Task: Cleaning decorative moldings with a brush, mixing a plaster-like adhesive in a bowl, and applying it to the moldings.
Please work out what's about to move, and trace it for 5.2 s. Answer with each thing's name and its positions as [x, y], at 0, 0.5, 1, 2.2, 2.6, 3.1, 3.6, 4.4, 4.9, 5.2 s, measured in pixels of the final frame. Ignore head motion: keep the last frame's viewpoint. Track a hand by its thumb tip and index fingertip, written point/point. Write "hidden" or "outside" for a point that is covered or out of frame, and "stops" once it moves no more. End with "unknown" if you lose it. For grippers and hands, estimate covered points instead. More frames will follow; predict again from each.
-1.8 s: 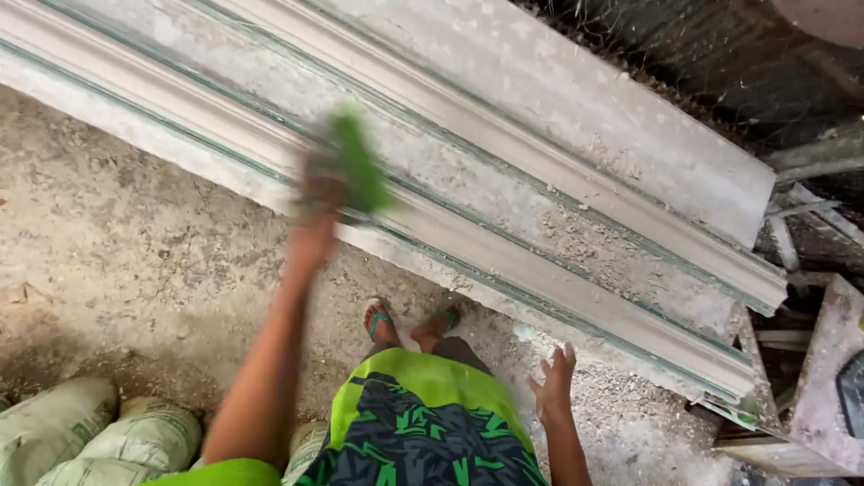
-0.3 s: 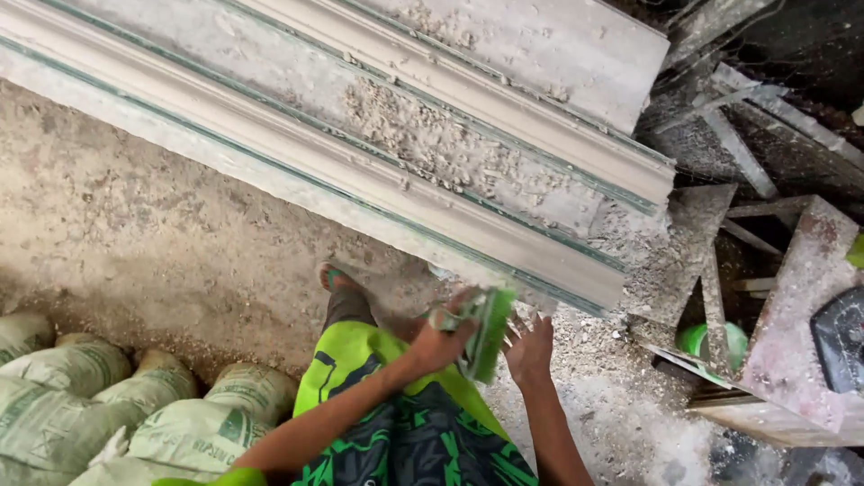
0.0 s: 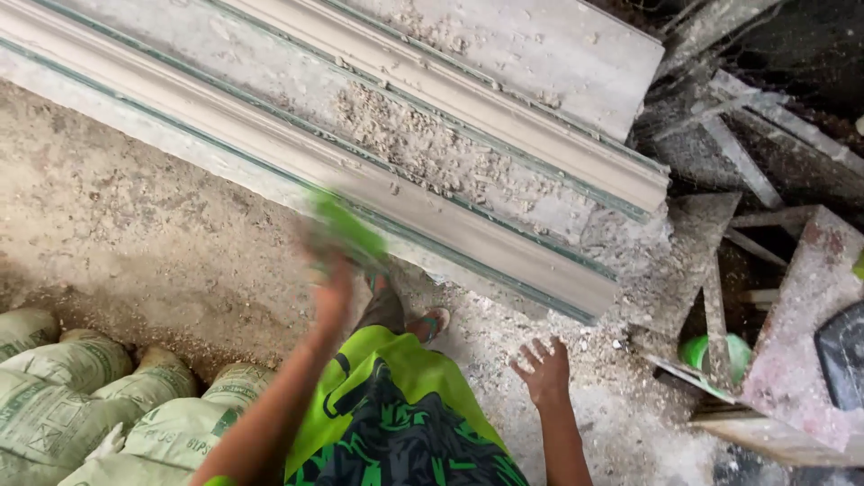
green hand brush with clip-on dustpan: [343, 232] [280, 140] [210, 62] [214, 6] [343, 33] [395, 39] [503, 59] [556, 83] [548, 21] outside
left hand: [334, 255]/[341, 259] [255, 149]/[226, 129] [179, 68]/[164, 42] [209, 3]/[184, 4] [323, 50]/[311, 33] [358, 64]/[365, 63] [493, 34]/[499, 18] [549, 93]/[555, 90] [556, 34]/[550, 40] outside
right hand: [560, 340]/[554, 339] [521, 302]/[528, 304] [492, 225]/[501, 212] [499, 188]/[519, 174] [502, 191]/[523, 178] [500, 192]/[520, 182] [522, 165]/[545, 155] [648, 118]/[664, 125] [646, 123]/[660, 125] [645, 124]/[656, 125]

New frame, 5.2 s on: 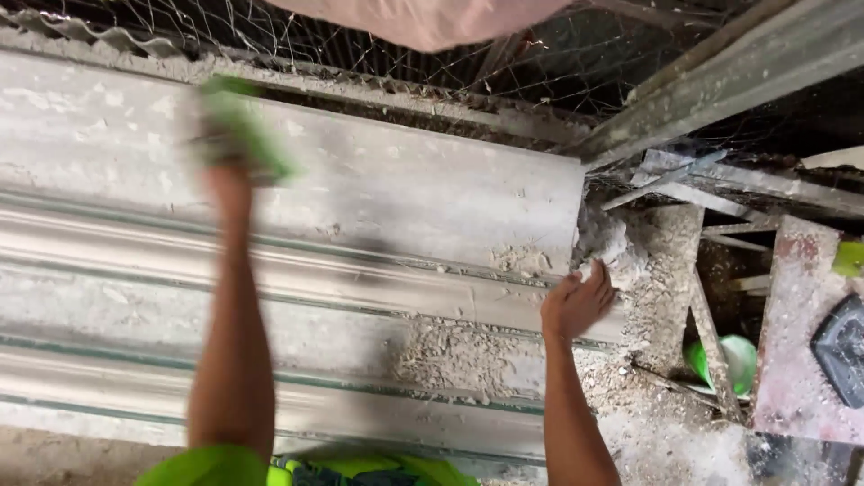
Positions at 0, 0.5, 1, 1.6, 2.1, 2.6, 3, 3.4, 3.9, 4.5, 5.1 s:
green hand brush with clip-on dustpan: [239, 131] [511, 225] [510, 182] [342, 188] [568, 296] [593, 298] [445, 322] [376, 325] [426, 352] [307, 407] [273, 410]
left hand: [269, 170]/[260, 151] [502, 225]/[489, 200] [529, 208]/[524, 191] [345, 214]/[345, 215] [536, 303]/[536, 305] [575, 300]/[574, 298] [454, 354]/[436, 338] [431, 357]/[417, 338] [469, 360]/[425, 350] [304, 396]/[271, 376] [312, 404]/[287, 406]
right hand: [583, 273]/[595, 260] [610, 291]/[630, 273] [646, 283]/[645, 269] [638, 282]/[630, 266] [670, 289]/[644, 284] [701, 323]/[688, 307] [648, 353]/[629, 340] [669, 346]/[654, 331] [678, 356]/[663, 340] [638, 388]/[622, 369] [660, 397]/[656, 387]

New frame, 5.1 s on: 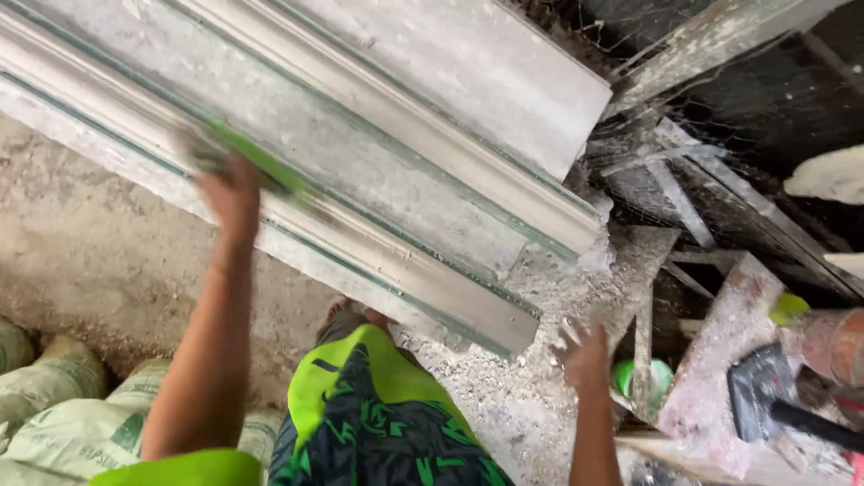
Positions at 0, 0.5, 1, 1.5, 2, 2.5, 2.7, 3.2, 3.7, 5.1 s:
green hand brush with clip-on dustpan: [247, 159] [307, 135] [474, 335] [527, 380] [537, 330] [490, 448] [367, 437] outside outside outside
left hand: [284, 180]/[262, 161] [350, 207]/[346, 200] [451, 377]/[451, 357] [519, 383]/[518, 352] [541, 332]/[526, 312] [478, 449]/[480, 410] [338, 445]/[351, 399] outside outside outside
right hand: [598, 314]/[594, 314] [571, 338]/[565, 332] [571, 375]/[557, 364] [592, 361]/[579, 348] [622, 343]/[615, 327] [550, 367]/[543, 324] [427, 336]/[424, 327] [152, 303]/[152, 282] outside outside

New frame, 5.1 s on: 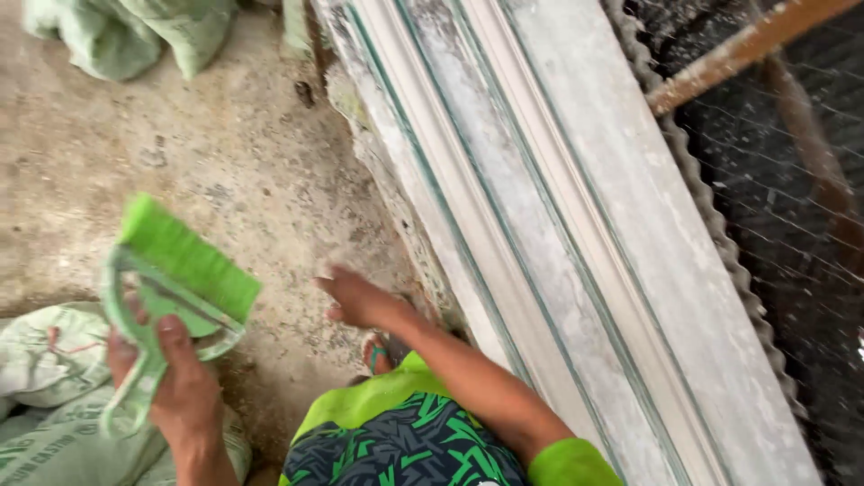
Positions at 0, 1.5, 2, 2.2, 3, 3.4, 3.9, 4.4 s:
green hand brush with clip-on dustpan: [173, 290] outside hidden hidden hidden hidden hidden hidden
left hand: [168, 326]/[138, 315] outside [477, 90]/[499, 78] [481, 126]/[514, 115] outside outside outside outside
right hand: [330, 316]/[324, 272] outside [529, 120]/[506, 104] [514, 113]/[501, 96] [447, 58]/[447, 69] outside/[365, 6] outside outside

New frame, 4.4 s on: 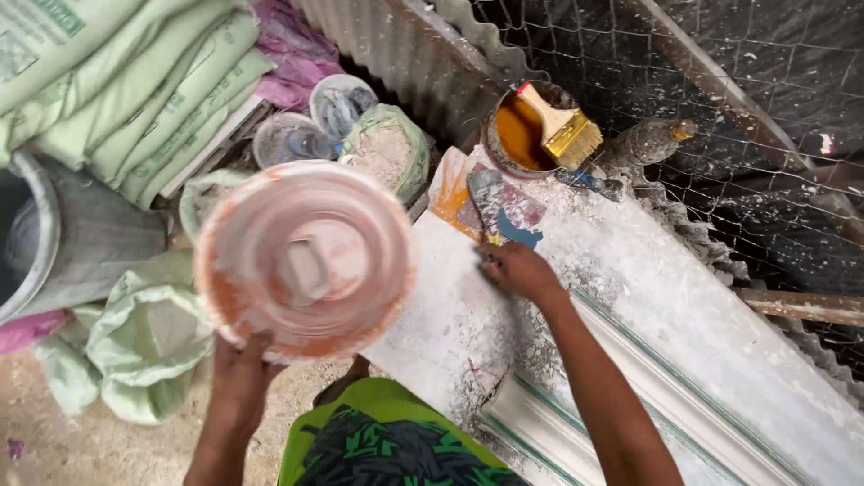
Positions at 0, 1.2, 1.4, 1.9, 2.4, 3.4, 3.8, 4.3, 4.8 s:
orange plastic bucket with plaster residue: [306, 259] [428, 312] [426, 317] [424, 315] [424, 315] [417, 300] [411, 283] stops
putty knife with dark and yellow handle: [487, 213] [491, 216] [491, 216] [495, 214] [558, 218] [413, 287] hidden hidden hidden
small translucent plastic scoop: [306, 267] [601, 222] [577, 248] stops
left hand: [270, 336]/[244, 298] [334, 330]/[322, 296] [329, 329]/[319, 294] [324, 322]/[317, 286] [334, 346]/[332, 306] [390, 320]/[392, 298] [422, 268]/[431, 247] [413, 268]/[415, 267] [426, 254]/[422, 262]
right hand: [480, 266]/[473, 249] [571, 248]/[583, 268] [560, 255]/[563, 259] [487, 247]/[499, 247] [561, 275]/[566, 257] [475, 283]/[479, 250] [446, 233]/[438, 201] [426, 245]/[416, 217] [416, 231]/[406, 209]

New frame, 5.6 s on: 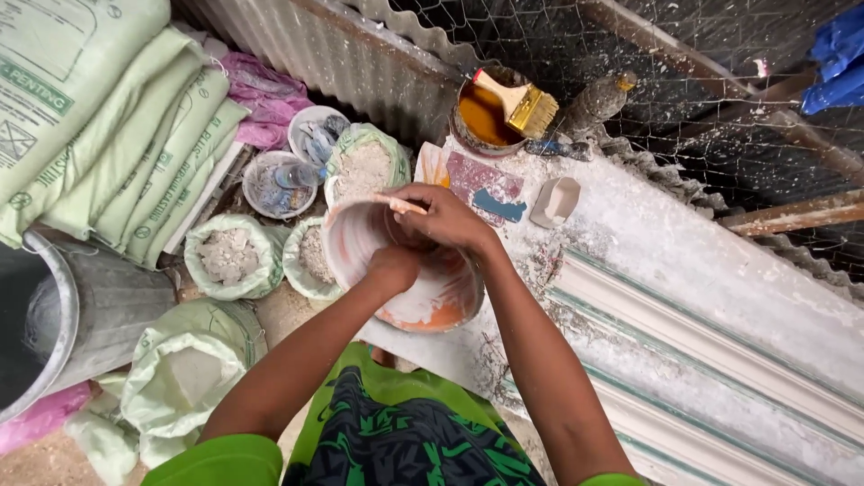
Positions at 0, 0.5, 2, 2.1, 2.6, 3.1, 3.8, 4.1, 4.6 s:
orange plastic bucket with plaster residue: [405, 262] [401, 260] [401, 270] [405, 268] [402, 271] [390, 271] [406, 273] stops
left hand: [405, 269]/[404, 279] [416, 273]/[416, 279] [409, 256]/[411, 263] [400, 256]/[401, 263] [409, 292]/[406, 283] [411, 337]/[417, 332] [416, 338]/[412, 348] [391, 321]/[389, 325] [382, 301]/[379, 306]
right hand: [399, 218]/[386, 202] [393, 220]/[378, 207] [391, 222]/[381, 206] [390, 222]/[380, 206] [405, 234]/[393, 210] [404, 277]/[375, 240] [376, 262]/[363, 231] stops

